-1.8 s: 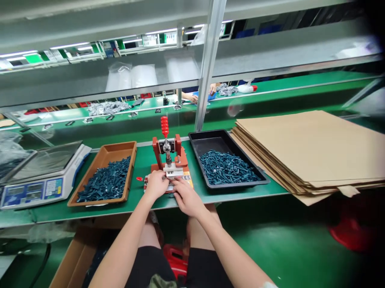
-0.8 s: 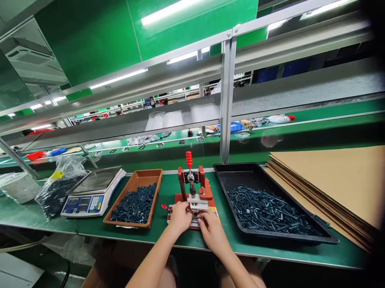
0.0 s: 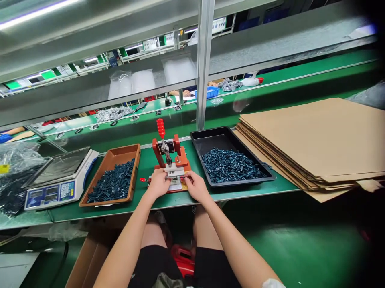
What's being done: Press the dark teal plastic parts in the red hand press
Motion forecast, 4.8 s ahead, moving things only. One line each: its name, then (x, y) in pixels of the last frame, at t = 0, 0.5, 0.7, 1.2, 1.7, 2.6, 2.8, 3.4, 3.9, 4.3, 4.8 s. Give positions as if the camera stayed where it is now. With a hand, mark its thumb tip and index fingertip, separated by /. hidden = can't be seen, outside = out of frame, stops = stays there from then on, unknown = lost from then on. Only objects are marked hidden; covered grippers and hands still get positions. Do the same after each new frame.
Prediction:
red ribbed hand press lever: (161, 128) (161, 128) (161, 128) (161, 128) (161, 128) (161, 128) (161, 128) (159, 132) (165, 150) (164, 146) (169, 150)
left hand: (169, 177)/(171, 177) (174, 182)/(172, 178) (175, 183)/(173, 177) (175, 184)/(173, 177) (175, 184)/(173, 178) (155, 178)/(143, 168) (170, 184)/(156, 168) (174, 140)/(158, 121) (168, 153)/(174, 146) (167, 147)/(172, 139) (172, 158)/(173, 145)
right hand: (186, 177)/(184, 179) (182, 177)/(180, 177) (182, 177)/(180, 177) (177, 178)/(172, 175) (177, 178)/(172, 175) (177, 178)/(173, 176) (179, 177)/(175, 173) (178, 178)/(176, 176) (180, 179)/(176, 175) (179, 179)/(175, 177) (181, 179)/(178, 177)

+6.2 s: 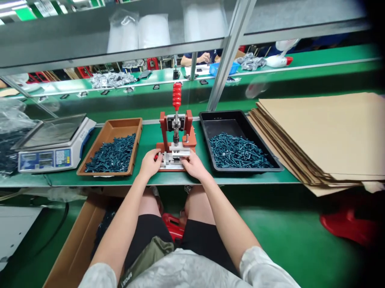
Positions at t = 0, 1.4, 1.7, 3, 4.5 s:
small red toggle clamp handle: (156, 157) (144, 156) (144, 156) (144, 156) hidden
dark teal plastic part: hidden (115, 170) (128, 153) hidden hidden
dark teal plastic part: hidden (224, 154) (230, 149) (189, 162) hidden
left hand: (162, 155)/(161, 149) (115, 171)/(117, 167) (129, 153)/(129, 152) unknown
right hand: (181, 159)/(177, 155) (221, 155)/(220, 154) (230, 150)/(227, 149) (190, 163)/(186, 162) (182, 157)/(179, 154)

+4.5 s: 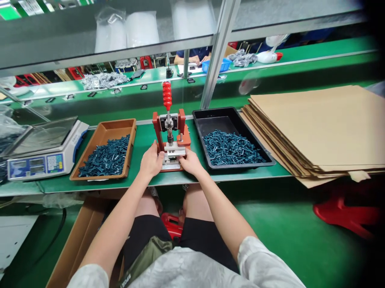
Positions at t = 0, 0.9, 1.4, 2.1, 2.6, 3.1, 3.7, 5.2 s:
red ribbed hand press lever: (167, 95) (175, 128) (174, 117) (167, 99) stops
small red toggle clamp handle: hidden hidden hidden (154, 156) (147, 158) (139, 161) stops
dark teal plastic part: hidden hidden hidden (170, 160) (174, 161) (174, 176) (146, 201) hidden
left hand: (164, 151)/(159, 141) (182, 130)/(187, 121) (178, 115)/(184, 110) (160, 152)/(157, 146) (138, 151)/(145, 150) (163, 199)/(165, 192) (143, 199)/(147, 198) (123, 162)/(121, 161)
right hand: (177, 157)/(174, 154) (179, 158)/(174, 155) (179, 159)/(174, 156) (174, 160)/(169, 153) (175, 159)/(171, 154) (179, 177)/(176, 177) (170, 177)/(170, 164) (218, 153)/(218, 154)

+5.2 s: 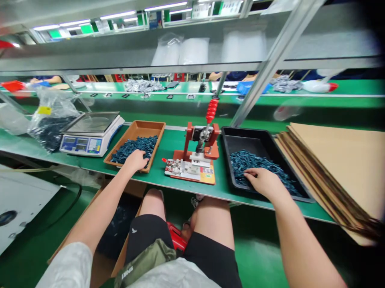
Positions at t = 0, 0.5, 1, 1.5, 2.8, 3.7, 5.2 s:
small red toggle clamp handle: (164, 160) (164, 160) (164, 160) (164, 160) (164, 160) hidden (174, 161)
dark teal plastic part: (146, 156) (142, 146) (179, 165) (190, 168) (189, 168) (193, 168) (193, 168)
dark teal plastic part: (245, 173) (254, 167) (218, 171) (208, 176) (198, 168) (200, 169) hidden
left hand: (147, 158)/(145, 156) (143, 146)/(142, 146) (178, 167)/(181, 165) (190, 166)/(191, 167) (191, 171)/(191, 167) (190, 157)/(184, 147) (179, 160)/(178, 154)
right hand: (243, 172)/(243, 173) (253, 168)/(250, 170) (221, 172)/(216, 171) (207, 178)/(205, 177) (196, 167)/(193, 163) (198, 167)/(196, 163) (195, 169)/(192, 159)

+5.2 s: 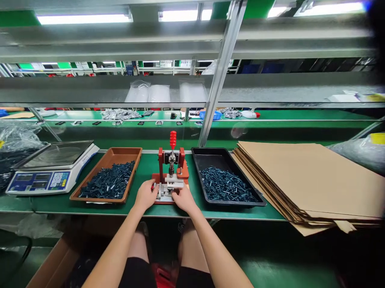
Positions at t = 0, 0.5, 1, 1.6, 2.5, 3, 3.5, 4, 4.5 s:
small red toggle clamp handle: (153, 186) (140, 186) stops
dark teal plastic part: hidden hidden hidden (118, 186) (114, 181) (154, 187) (166, 187) (169, 191) (169, 193)
dark teal plastic part: hidden hidden hidden (210, 187) (220, 178) (186, 193) (184, 194) (182, 190) (177, 191)
left hand: (158, 185)/(156, 178) (149, 196)/(140, 188) (105, 255)/(105, 249) (121, 187)/(120, 187) (117, 180)/(114, 181) (154, 188)/(154, 188) (167, 187)/(168, 187) (170, 192)/(169, 188) (169, 194)/(169, 190)
right hand: (173, 192)/(169, 182) (179, 193)/(175, 190) (198, 195)/(196, 192) (211, 188)/(209, 189) (219, 179)/(217, 177) (188, 195)/(186, 196) (185, 195)/(182, 195) (180, 191)/(178, 190) (174, 190)/(170, 188)

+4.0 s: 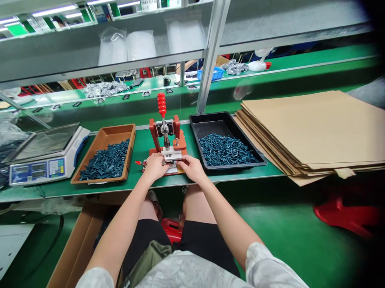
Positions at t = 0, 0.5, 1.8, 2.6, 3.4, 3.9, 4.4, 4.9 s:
dark teal plastic part: hidden hidden hidden hidden hidden hidden (203, 148) (212, 139)
left hand: (169, 165)/(167, 162) (168, 167)/(168, 163) (151, 135)/(144, 125) (160, 108)/(156, 92) (144, 164)/(142, 159) (128, 217)/(135, 213) (111, 170)/(113, 168) (110, 163)/(111, 162)
right hand: (178, 163)/(176, 162) (172, 163)/(168, 161) (173, 162)/(169, 158) (173, 162)/(169, 158) (172, 160)/(169, 159) (163, 201)/(157, 194) (203, 148)/(202, 151) (212, 139)/(212, 143)

